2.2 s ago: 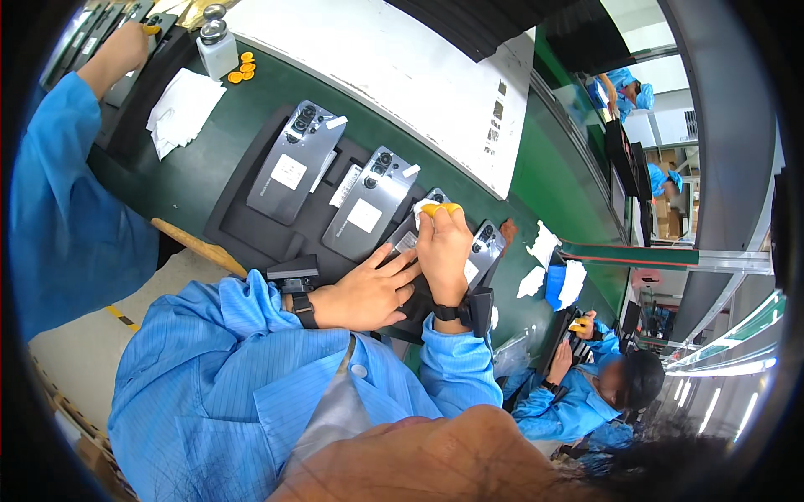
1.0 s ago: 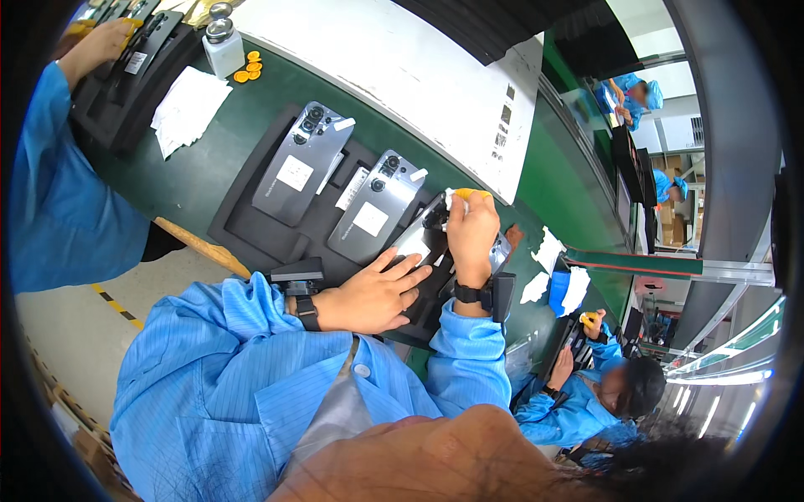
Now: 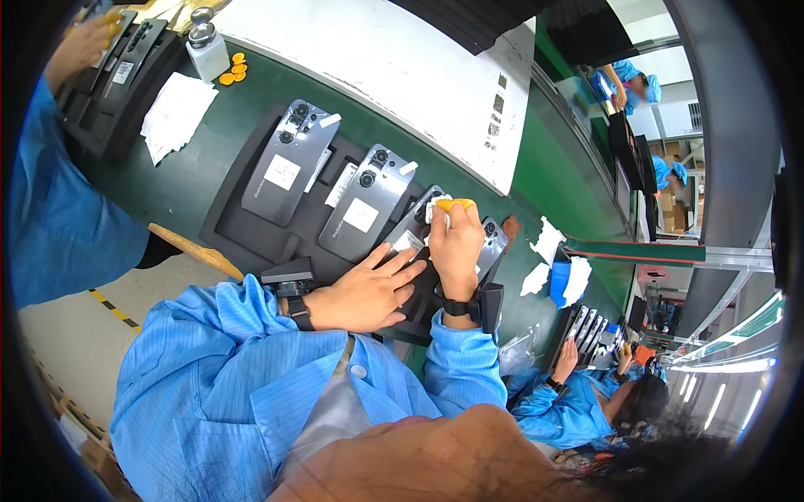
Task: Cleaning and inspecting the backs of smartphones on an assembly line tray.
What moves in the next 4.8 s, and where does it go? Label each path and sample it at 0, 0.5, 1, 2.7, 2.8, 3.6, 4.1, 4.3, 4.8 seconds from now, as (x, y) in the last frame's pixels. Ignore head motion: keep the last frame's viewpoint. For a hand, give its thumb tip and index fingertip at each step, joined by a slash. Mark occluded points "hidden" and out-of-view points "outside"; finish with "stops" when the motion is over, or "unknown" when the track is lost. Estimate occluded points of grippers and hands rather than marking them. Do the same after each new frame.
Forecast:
white cleaning wipe: (435, 208) (429, 198) (438, 204) (425, 219) (424, 217) (433, 190) (431, 195) (437, 208) (432, 215)

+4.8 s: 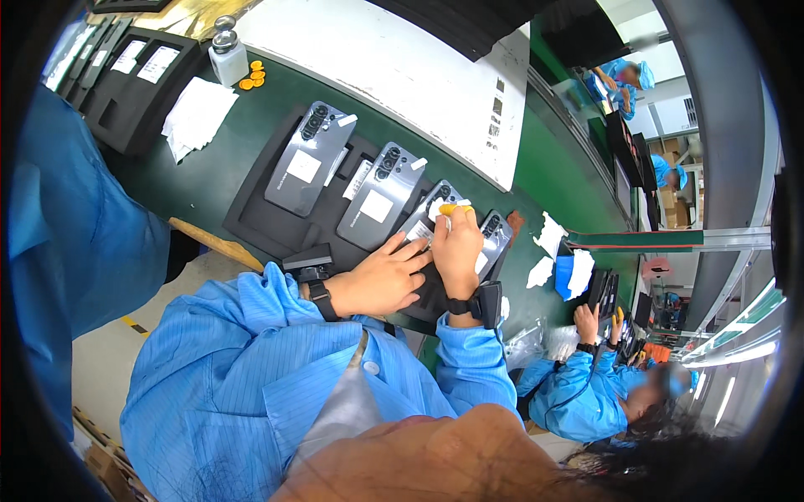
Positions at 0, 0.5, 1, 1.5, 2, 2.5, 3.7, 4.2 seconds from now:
white cleaning wipe: (438, 208) (455, 195) (379, 170) (386, 171) (378, 174) (373, 165) (367, 161) (378, 142)
left hand: (410, 299)/(418, 280) (393, 295)/(402, 278) (370, 277)/(375, 253) (371, 281)/(374, 256) (369, 279)/(374, 255) (368, 277)/(373, 251) (357, 272)/(367, 248) (344, 258)/(358, 239)
right hand: (441, 215)/(444, 214) (469, 207)/(465, 200) (382, 167)/(382, 158) (384, 179)/(389, 169) (377, 180)/(381, 176) (381, 173)/(377, 159) (371, 175)/(372, 168) (358, 161)/(361, 161)

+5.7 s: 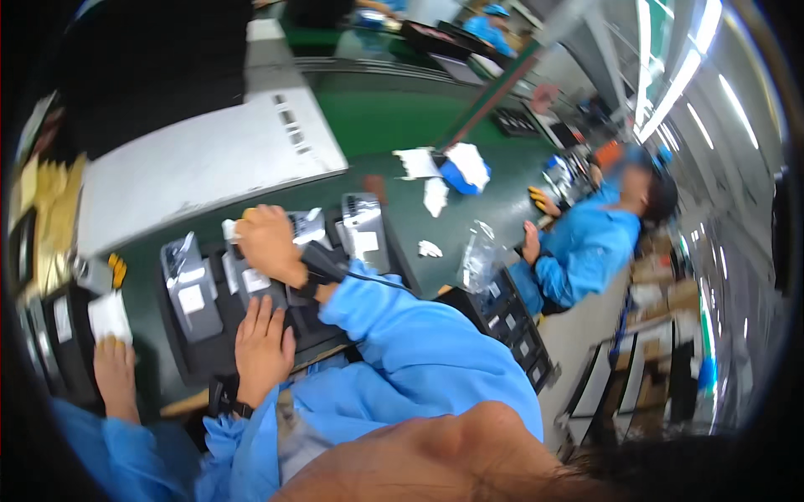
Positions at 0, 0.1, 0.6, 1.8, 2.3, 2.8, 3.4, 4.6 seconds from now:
white cleaning wipe: (231, 231) (231, 254) (249, 217) (244, 240) (244, 226) (256, 223) (363, 268) (207, 268)
left hand: (286, 332)/(278, 309) (293, 330)/(284, 307) (303, 331)/(290, 309) (301, 325)/(287, 304) (298, 323)/(287, 303) (292, 325)/(285, 304) (169, 336)/(146, 323) (229, 297)/(175, 263)
right hand: (234, 241)/(235, 237) (244, 258)/(246, 254) (253, 217)/(256, 210) (254, 245)/(251, 238) (252, 228)/(253, 223) (265, 224)/(267, 221) (365, 271)/(368, 266) (218, 267)/(207, 262)

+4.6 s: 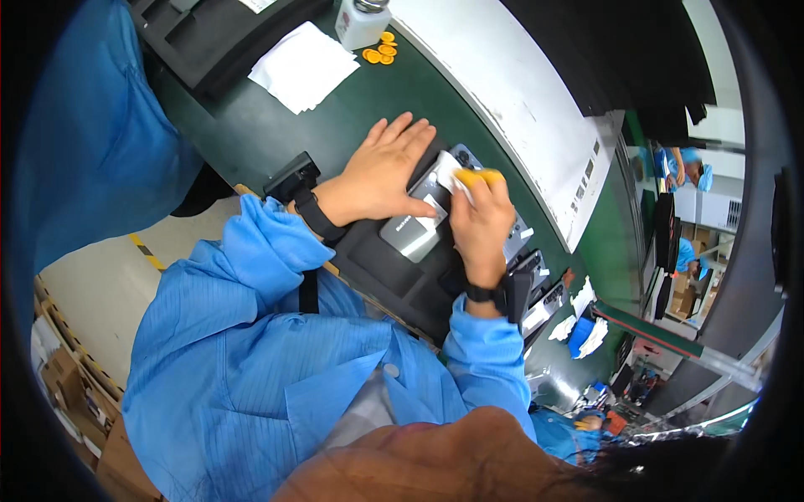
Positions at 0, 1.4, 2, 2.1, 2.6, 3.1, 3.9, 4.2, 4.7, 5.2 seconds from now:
white cleaning wipe: (451, 177) (467, 145) (441, 166) (464, 141) (453, 195) (561, 278) (540, 348) stops
black tray of four smartphones: (452, 257) (452, 257) (452, 257) (452, 257) (452, 257) (452, 257) (449, 255) (443, 258) (444, 274) (437, 275)
right hand: (458, 190)/(459, 176) (467, 162)/(469, 152) (447, 177)/(451, 167) (463, 157)/(469, 152) (450, 196)/(457, 183) (562, 280)/(568, 278) (518, 343)/(529, 340) (517, 348)/(526, 346) stops

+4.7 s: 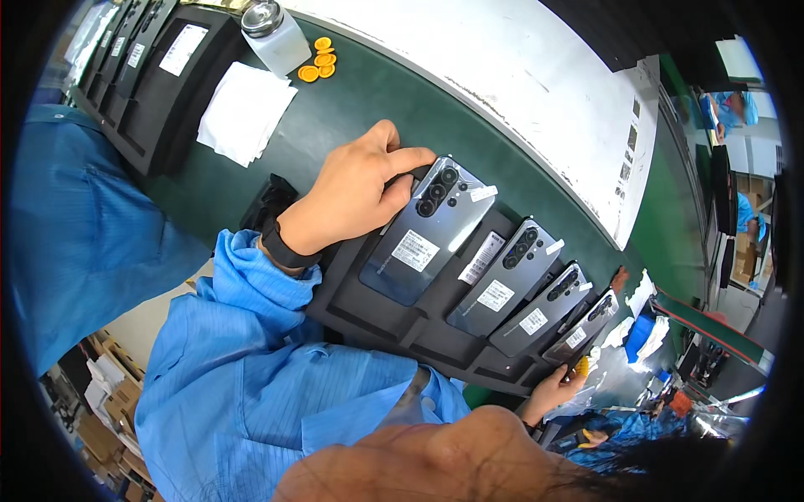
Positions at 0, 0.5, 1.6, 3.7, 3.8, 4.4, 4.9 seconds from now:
clear protective film: (582, 329) (582, 329) (582, 329) (581, 315) (576, 310) (556, 354) (499, 302)
left hand: (406, 176)/(431, 159) (404, 174)/(431, 154) (381, 162)/(409, 142) (499, 372)/(539, 347) (493, 371)/(534, 346) (549, 366)/(560, 325) (477, 303)/(492, 297)
right hand: (565, 367)/(580, 365) (563, 367)/(580, 362) (558, 361)/(575, 357) (547, 331)/(552, 331) (568, 320)/(574, 318) (551, 368)/(562, 363) (487, 347)/(516, 317)

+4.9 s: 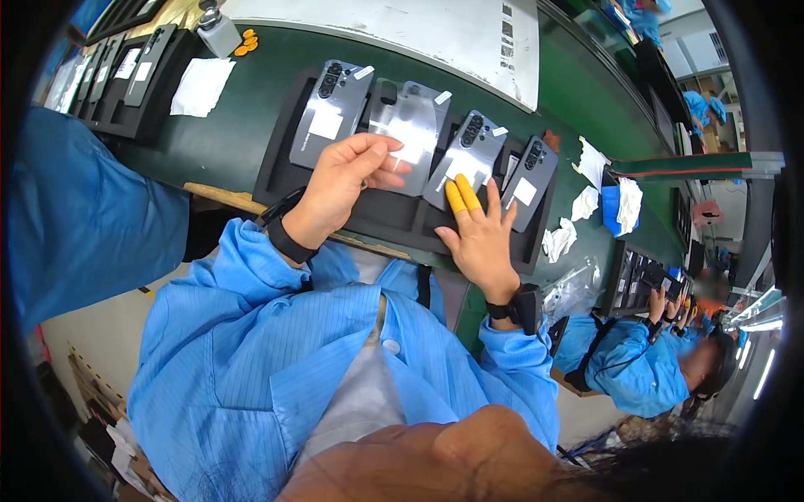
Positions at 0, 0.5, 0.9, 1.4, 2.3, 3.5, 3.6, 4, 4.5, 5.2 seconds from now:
clear protective film: (400, 138) (403, 171) (456, 233) (453, 216) (572, 283) hidden hidden hidden hidden hidden
clear protective film: (466, 158) (466, 158) (466, 158) (466, 158) (466, 158) (466, 158) (466, 158) (466, 158) (479, 159) (478, 181)
left hand: (381, 143)/(399, 146) (388, 169)/(402, 174) (443, 247)/(449, 239) (427, 217)/(445, 208) (447, 244)/(462, 215) (443, 222)/(470, 198) unknown
right hand: (439, 231)/(453, 190) (444, 208)/(460, 194) (513, 144)/(522, 134) (493, 232)/(494, 206) (589, 267)/(611, 264) (504, 155)/(511, 150) (507, 151)/(515, 143) (503, 147)/(510, 145) (495, 172)/(502, 167) (488, 216)/(492, 204)

